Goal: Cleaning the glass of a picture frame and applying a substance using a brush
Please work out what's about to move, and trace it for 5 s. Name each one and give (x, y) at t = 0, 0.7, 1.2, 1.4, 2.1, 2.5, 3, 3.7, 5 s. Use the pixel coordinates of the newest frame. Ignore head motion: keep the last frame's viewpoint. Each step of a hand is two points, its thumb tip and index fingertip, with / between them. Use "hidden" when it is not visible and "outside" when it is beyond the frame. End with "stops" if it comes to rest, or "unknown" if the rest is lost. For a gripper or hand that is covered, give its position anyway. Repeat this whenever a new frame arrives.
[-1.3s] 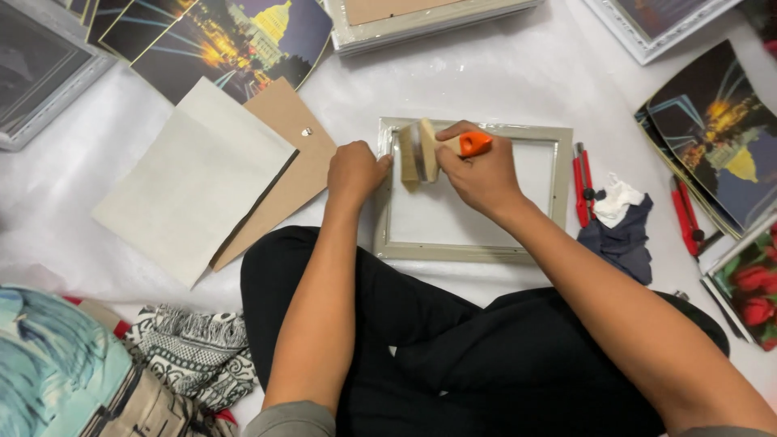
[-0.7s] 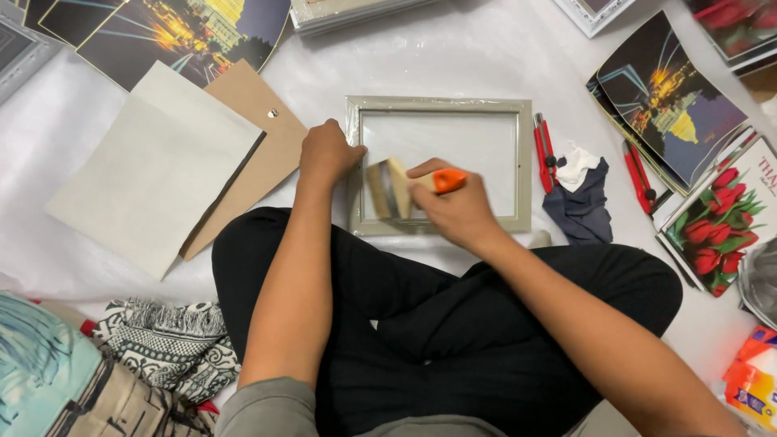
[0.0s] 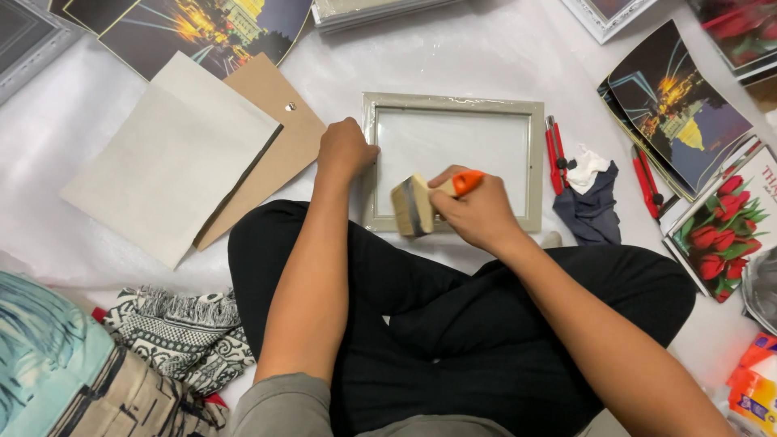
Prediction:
paintbrush with orange-tipped wooden handle: (431, 198) (410, 126) (448, 139) (535, 125) (527, 194) (418, 191) (547, 181) (522, 169) (414, 156)
right hand: (441, 195)/(435, 185) (417, 121)/(410, 115) (466, 153)/(446, 142) (542, 142)/(535, 128) (528, 198)/(523, 189) (422, 200)/(415, 190) (542, 184)/(539, 173) (525, 178)/(516, 168) (421, 143)/(419, 148)

